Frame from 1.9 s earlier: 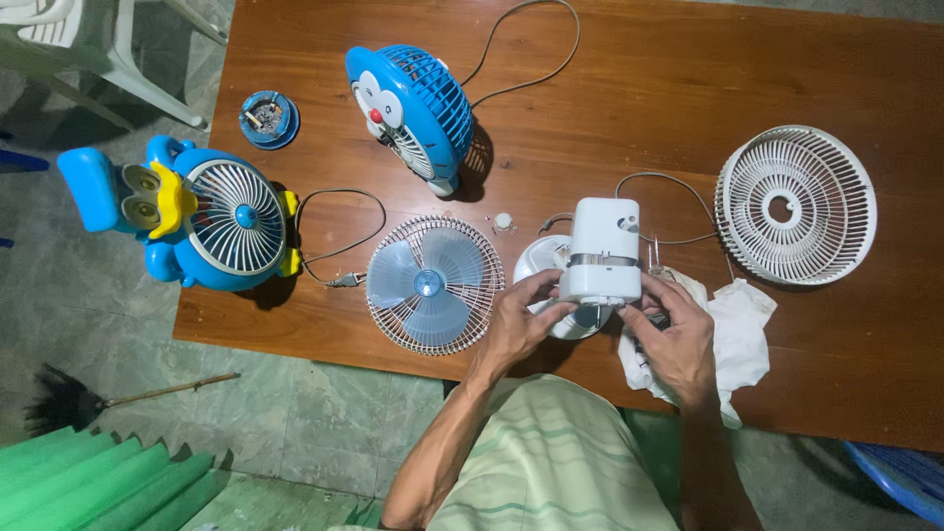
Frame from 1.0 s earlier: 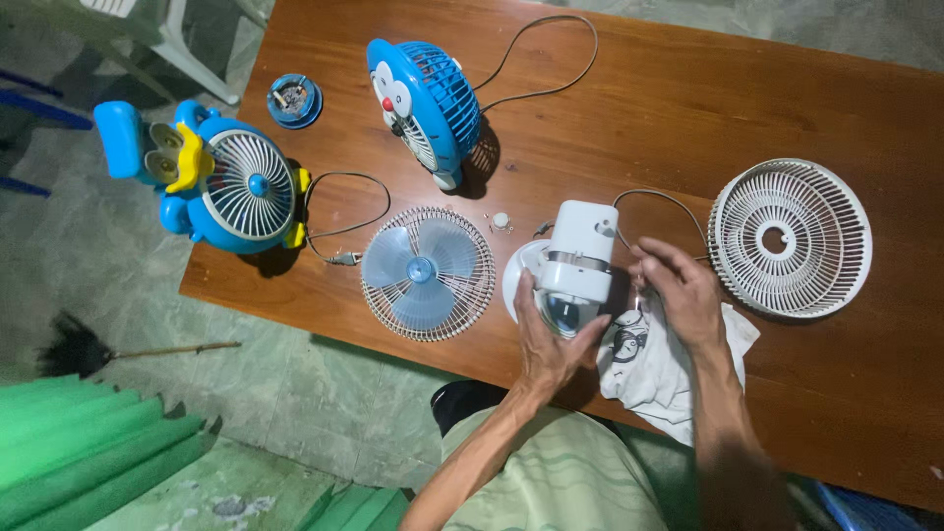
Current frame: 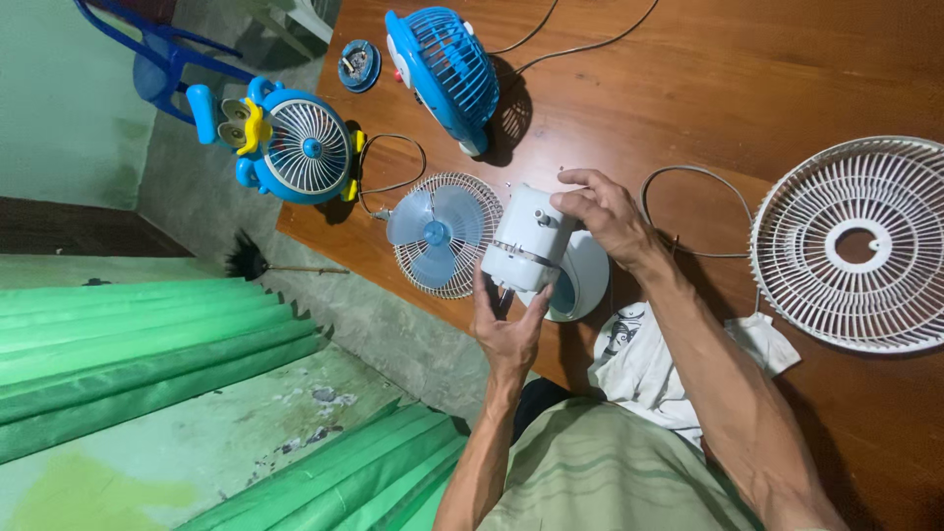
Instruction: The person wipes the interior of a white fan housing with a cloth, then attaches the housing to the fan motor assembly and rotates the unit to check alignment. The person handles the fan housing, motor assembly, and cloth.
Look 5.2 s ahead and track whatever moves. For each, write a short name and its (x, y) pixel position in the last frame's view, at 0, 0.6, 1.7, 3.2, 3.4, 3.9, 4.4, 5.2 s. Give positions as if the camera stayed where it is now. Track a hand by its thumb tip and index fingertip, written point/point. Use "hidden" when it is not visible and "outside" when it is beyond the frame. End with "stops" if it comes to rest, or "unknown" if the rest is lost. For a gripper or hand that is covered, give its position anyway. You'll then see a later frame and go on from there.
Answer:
white fan motor body with base: (535, 227) (538, 222) (522, 230) (515, 222) stops
right hand: (562, 203)/(561, 183) (567, 203)/(540, 193) (542, 211)/(519, 191) (543, 207)/(529, 189) (545, 211)/(529, 194) (546, 208)/(534, 194) (545, 209)/(534, 195) (550, 194)/(552, 177)

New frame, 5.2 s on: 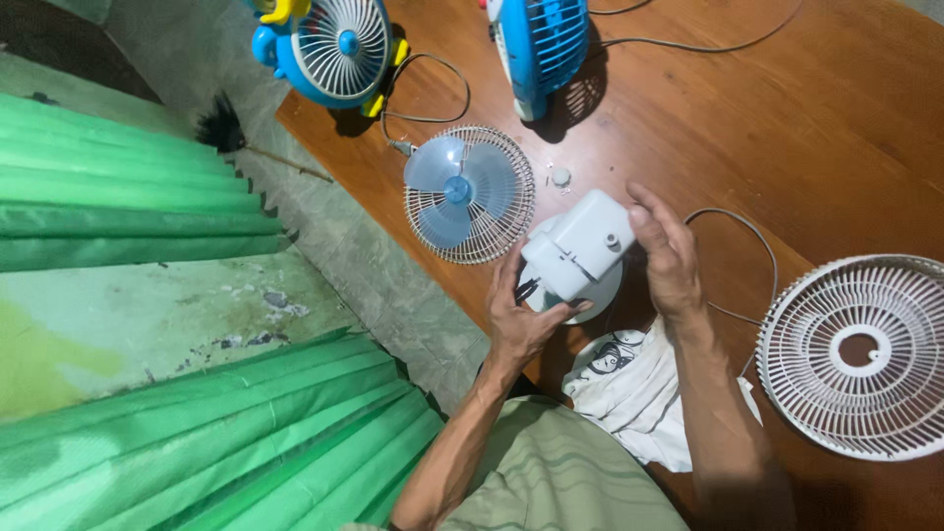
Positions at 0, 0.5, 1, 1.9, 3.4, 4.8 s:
white fan motor body with base: (592, 236) (603, 222) (613, 226) (603, 228) (594, 249) (598, 244)
white front motor housing cover: (553, 270) (567, 254) (574, 257) (563, 260) (543, 279) (552, 274)
right hand: (635, 213)/(632, 188) (653, 204)/(627, 190) (652, 222)/(633, 202) (623, 269)/(605, 173) (632, 277)/(588, 205) (633, 269)/(593, 195)

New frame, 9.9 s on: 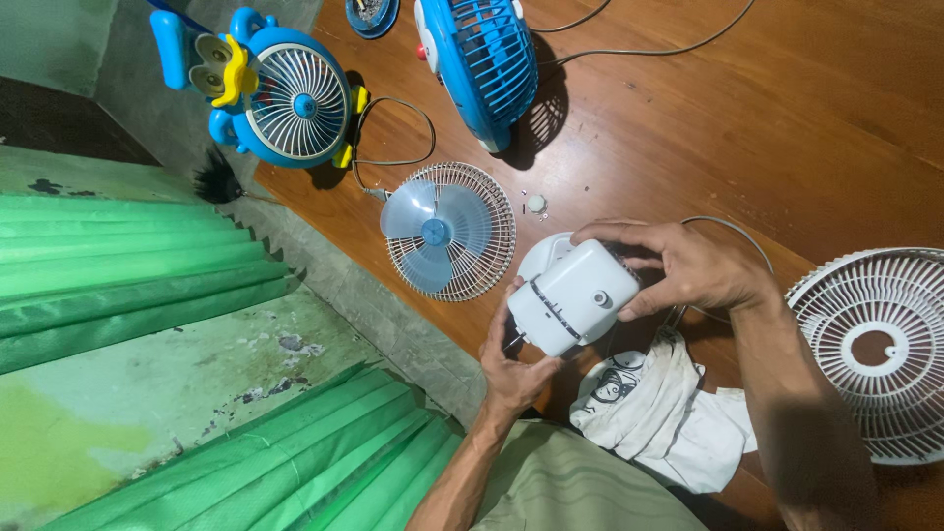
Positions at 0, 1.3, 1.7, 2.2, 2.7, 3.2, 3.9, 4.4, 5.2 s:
left hand: (564, 356)/(512, 283) (572, 355)/(512, 281) (578, 358)/(513, 284) (582, 357)/(516, 282) (583, 356)/(517, 278) (584, 355)/(518, 276) stops

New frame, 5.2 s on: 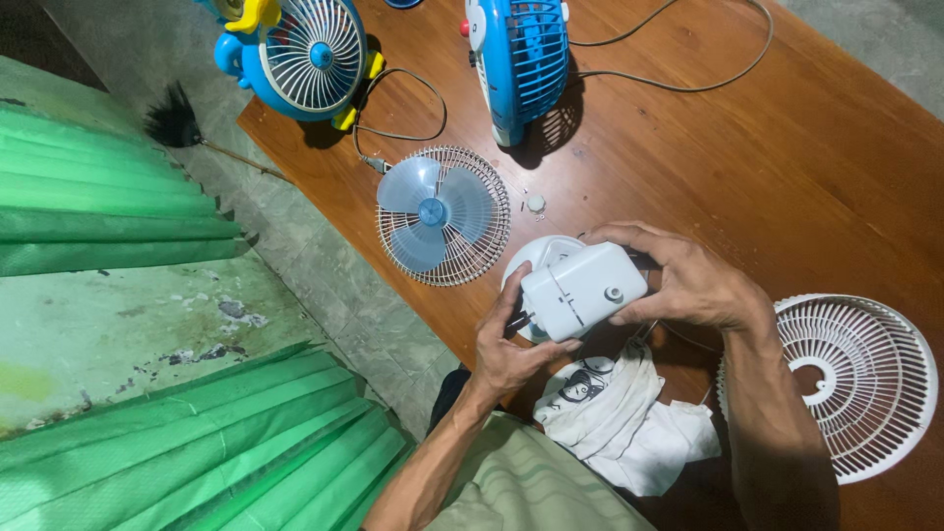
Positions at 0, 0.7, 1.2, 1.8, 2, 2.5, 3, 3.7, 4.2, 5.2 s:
white fan motor body with base: (597, 283) (601, 284) (603, 285) (603, 282) (598, 278) (597, 278) (602, 274) (602, 277) (593, 283) (588, 345)
white front motor housing cover: (550, 305) (552, 306) (556, 309) (553, 307) (547, 304) (528, 311) (547, 301) (549, 301) (537, 303) (583, 299)
left hand: (575, 348)/(525, 265) (578, 349)/(532, 265) (577, 348)/(531, 265) (572, 348)/(529, 267) (572, 345)/(525, 265) (553, 352)/(516, 270) (570, 349)/(525, 268) (570, 347)/(530, 260) (561, 349)/(524, 259) (527, 306)/(604, 278)
right hand: (618, 329)/(589, 240) (622, 329)/(590, 240) (626, 331)/(594, 243) (622, 327)/(598, 235) (619, 325)/(591, 238) (618, 321)/(595, 237) (619, 320)/(598, 234) (624, 321)/(602, 230) (615, 328)/(599, 235) (547, 349)/(633, 344)

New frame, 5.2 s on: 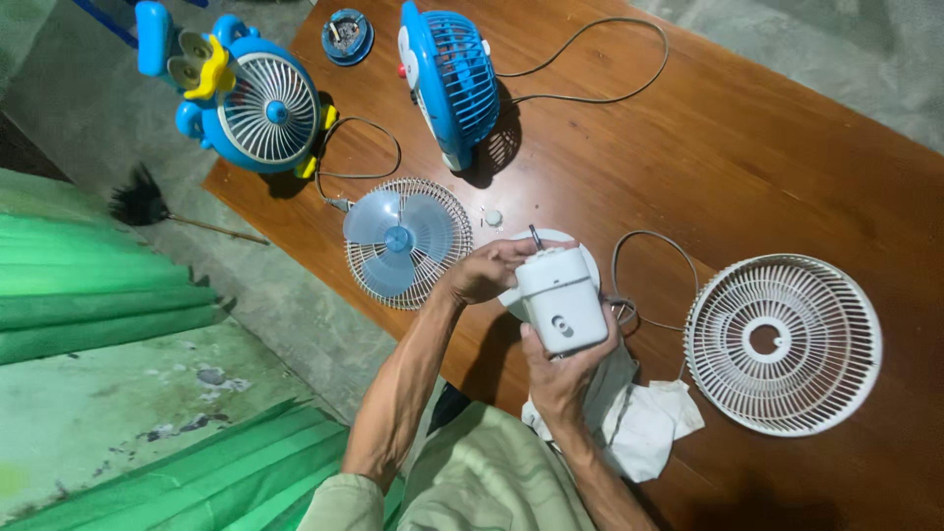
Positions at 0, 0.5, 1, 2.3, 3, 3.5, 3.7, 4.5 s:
left hand: (502, 285)/(567, 252) (550, 251)/(576, 247) (541, 248)/(573, 244) (542, 252)/(573, 250) (537, 256)/(570, 254) (528, 260)/(563, 269) (529, 259)/(561, 268) (531, 260)/(563, 276)
right hand: (529, 328)/(605, 306) (530, 326)/(601, 288) (536, 331)/(606, 291) (532, 347)/(592, 296) (535, 347)/(590, 292) (528, 342)/(584, 293) (530, 339)/(586, 293) (532, 330)/(594, 292)

